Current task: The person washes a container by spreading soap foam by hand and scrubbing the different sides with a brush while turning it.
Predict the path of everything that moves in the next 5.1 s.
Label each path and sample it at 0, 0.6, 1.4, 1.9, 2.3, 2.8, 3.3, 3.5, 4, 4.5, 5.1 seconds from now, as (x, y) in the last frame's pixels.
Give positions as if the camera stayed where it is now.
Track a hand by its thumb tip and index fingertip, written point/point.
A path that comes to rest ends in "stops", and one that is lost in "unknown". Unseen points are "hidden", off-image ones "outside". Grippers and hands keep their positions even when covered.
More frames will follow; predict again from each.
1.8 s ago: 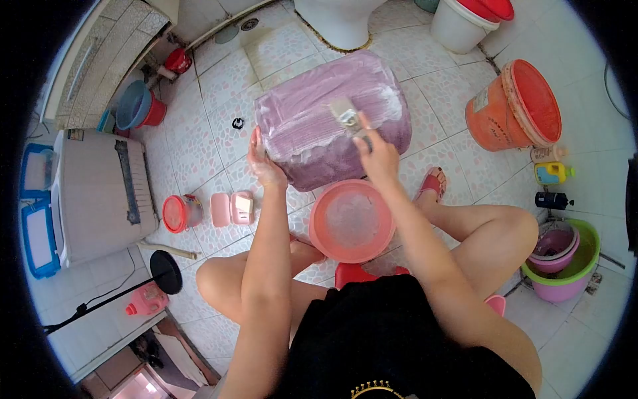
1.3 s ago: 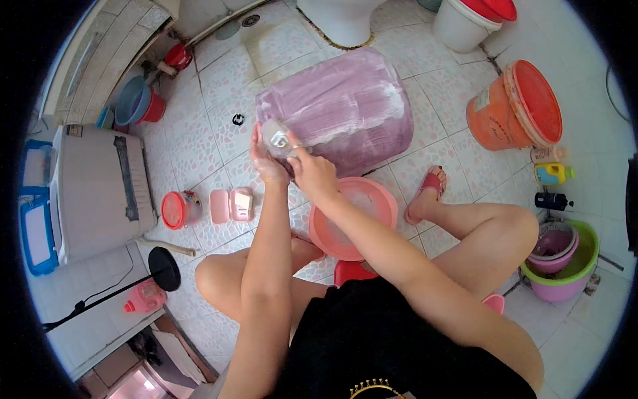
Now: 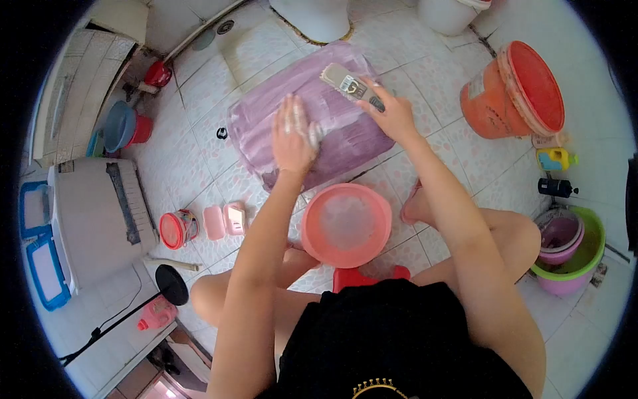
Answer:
purple suitcase: (311, 117) (315, 117) (321, 117) (324, 118) (324, 120) (322, 122) (309, 121) (311, 124) (306, 124) stops
scrubbing brush: (351, 87) (356, 80) (356, 79) (355, 78) (355, 77) (355, 78) (363, 86) (341, 103) (317, 110) (291, 120) (260, 150)
left hand: (313, 124)/(297, 98) (306, 173)/(304, 144) (361, 133)/(357, 103) (367, 158)/(377, 142) (380, 142)/(394, 126) (350, 173)/(361, 156) (267, 145)/(259, 124) (261, 144)/(246, 127) (257, 147)/(245, 124) (245, 147)/(239, 129) (231, 147)/(235, 126)
right hand: (359, 104)/(363, 80) (362, 98)/(368, 76) (363, 97)/(368, 79) (361, 97)/(367, 79) (361, 95)/(362, 80) (361, 94)/(365, 76) (364, 104)/(376, 81) (340, 125)/(355, 101) (332, 131)/(333, 105) (297, 142)/(308, 117) (277, 167)/(277, 139)

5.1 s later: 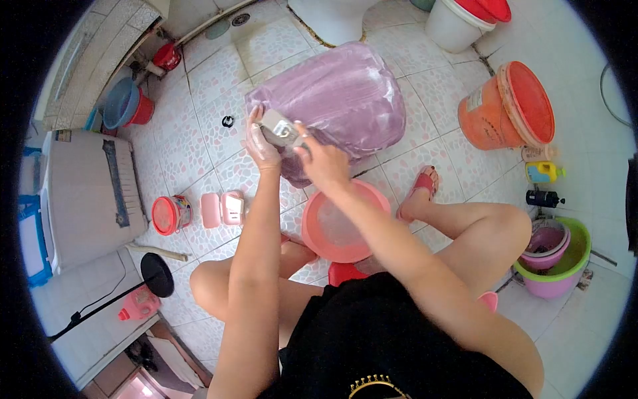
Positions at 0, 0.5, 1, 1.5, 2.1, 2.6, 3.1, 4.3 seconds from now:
purple suitcase: (326, 112) (322, 109) (319, 104) (321, 101) (323, 99) (323, 98) (323, 97) (334, 91)
scrubbing brush: (283, 131) (333, 105) (304, 113) (322, 110) (364, 95) (311, 119) (334, 115) (390, 83)
left hand: (253, 125)/(258, 107) (244, 111)/(256, 95) (245, 100)/(256, 86) (267, 102)/(259, 88) (265, 103)/(257, 86) (256, 101)/(261, 87) (266, 103)/(261, 90) (292, 104)/(268, 86)
right hand: (298, 149)/(301, 123) (334, 126)/(347, 105) (320, 134)/(322, 107) (324, 131)/(337, 108) (374, 116)/(380, 94) (314, 142)/(327, 119) (352, 135)/(352, 111) (394, 101)/(407, 75)

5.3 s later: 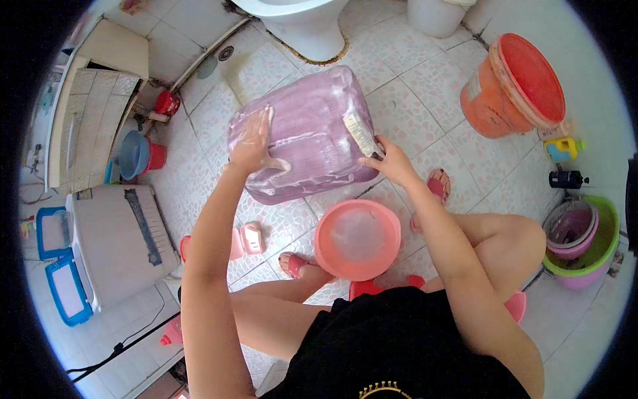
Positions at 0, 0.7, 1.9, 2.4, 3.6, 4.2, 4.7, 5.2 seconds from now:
purple suitcase: (303, 135) (308, 125) (300, 128) (298, 129) (298, 127) (301, 124) (301, 117) (299, 129)
scrubbing brush: (363, 137) (373, 129) (357, 151) (333, 73) (325, 78) (365, 164) (371, 146) (374, 146)
left hand: (285, 168)/(269, 108) (353, 122)/(351, 89) (333, 124)/(320, 101) (329, 123)/(318, 106) (323, 118)/(310, 103) (318, 103)/(303, 80) (362, 122)/(367, 92) (306, 187)/(310, 163)
right hand: (360, 162)/(374, 140) (361, 155)/(370, 136) (366, 183)/(366, 157) (344, 91)/(337, 70) (336, 104)/(328, 80) (369, 189)/(377, 168) (369, 167)/(374, 165) (368, 169)/(372, 158)

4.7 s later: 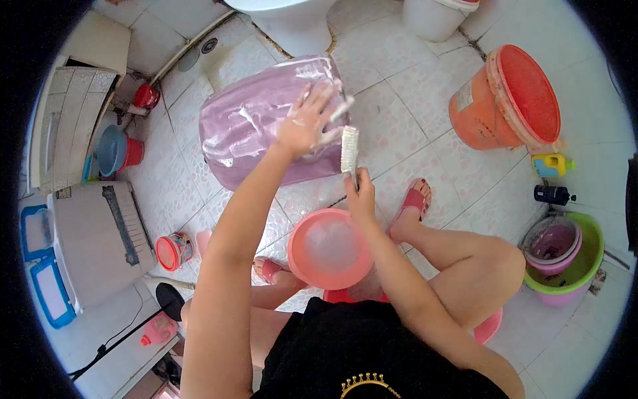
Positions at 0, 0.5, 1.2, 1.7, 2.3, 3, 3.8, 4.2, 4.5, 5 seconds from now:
purple suitcase: (275, 122) (274, 133) (279, 132) (285, 162) (274, 166) (277, 176) (280, 173) (279, 171) (278, 168) (275, 165)
scrubbing brush: (350, 155) (353, 154) (352, 149) (360, 123) (311, 136) (230, 184) (239, 174) (230, 219) (199, 180) (228, 209)
left hand: (341, 129)/(348, 96) (279, 195)/(284, 170) (252, 192)/(241, 184) (265, 218)/(251, 212) (221, 183)/(205, 177) (246, 210)/(228, 205) (248, 209)/(232, 209) (259, 212)/(240, 209) (261, 209)/(240, 204) (252, 202)/(236, 199)
right hand: (346, 177)/(352, 175) (345, 179)/(350, 166) (338, 166)/(337, 165) (353, 149)/(358, 148) (327, 153)/(332, 132) (250, 206)/(230, 180) (257, 199)/(242, 175) (254, 236)/(230, 217) (208, 189)/(196, 174) (254, 232)/(231, 211)

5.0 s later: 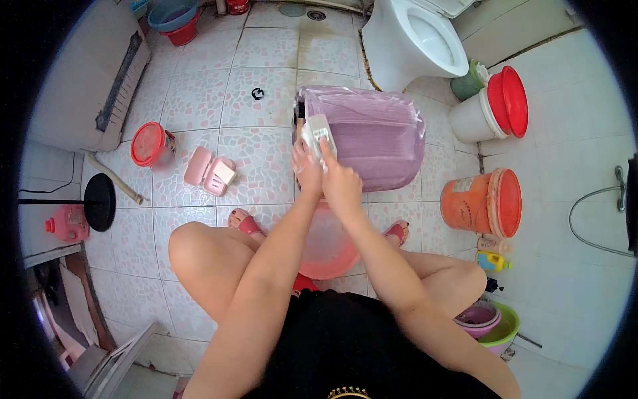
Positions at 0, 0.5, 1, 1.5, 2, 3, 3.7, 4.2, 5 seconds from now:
purple suitcase: (361, 138) (361, 137) (362, 140) (363, 140) (363, 138) (369, 139) (374, 129) (377, 126) (379, 130)
scrubbing brush: (322, 137) (312, 95) (321, 148) (379, 134) (337, 135) (383, 139) (418, 133) (418, 134) (422, 139)
left hand: (320, 150)/(304, 138) (321, 146)/(303, 133) (324, 153)/(310, 130) (323, 143)/(311, 127) (319, 143)/(310, 129) (320, 141)/(304, 115) (354, 113)/(341, 81) (400, 109)/(397, 88) (407, 157)/(423, 139)
right hand: (329, 170)/(323, 140) (317, 110)/(312, 90) (328, 182)/(325, 154) (385, 164)/(385, 140) (334, 168)/(340, 142) (384, 166)/(403, 144) (410, 144)/(407, 153) (411, 145)/(408, 153) (414, 150)/(416, 151)

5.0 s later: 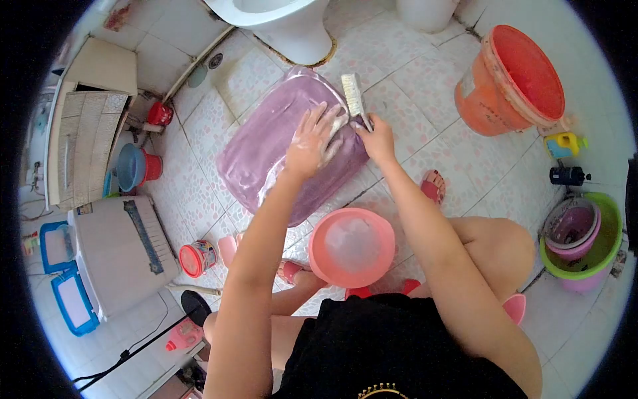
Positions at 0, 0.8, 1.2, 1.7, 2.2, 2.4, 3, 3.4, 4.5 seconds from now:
purple suitcase: (292, 147) (282, 148) (287, 148) (285, 153) (294, 155) (292, 156) (273, 154) (273, 154) (266, 165)
scrubbing brush: (355, 100) (295, 75) (341, 117) (298, 79) (347, 133) (348, 126) (267, 147) (301, 114) (286, 130)
left hand: (341, 145)/(339, 112) (344, 152)/(315, 115) (343, 152)/(315, 113) (342, 150)/(316, 116) (340, 150)/(313, 114) (336, 158)/(308, 123) (270, 180)/(231, 164) (272, 181)/(233, 164) (258, 200)/(221, 188)
right hand: (353, 122)/(363, 114) (313, 90)/(295, 69) (361, 156)/(347, 126) (309, 91)/(297, 75) (362, 168)/(352, 142) (362, 160)/(355, 133) (284, 178)/(269, 154) (323, 135)/(309, 114) (301, 155)/(295, 126)

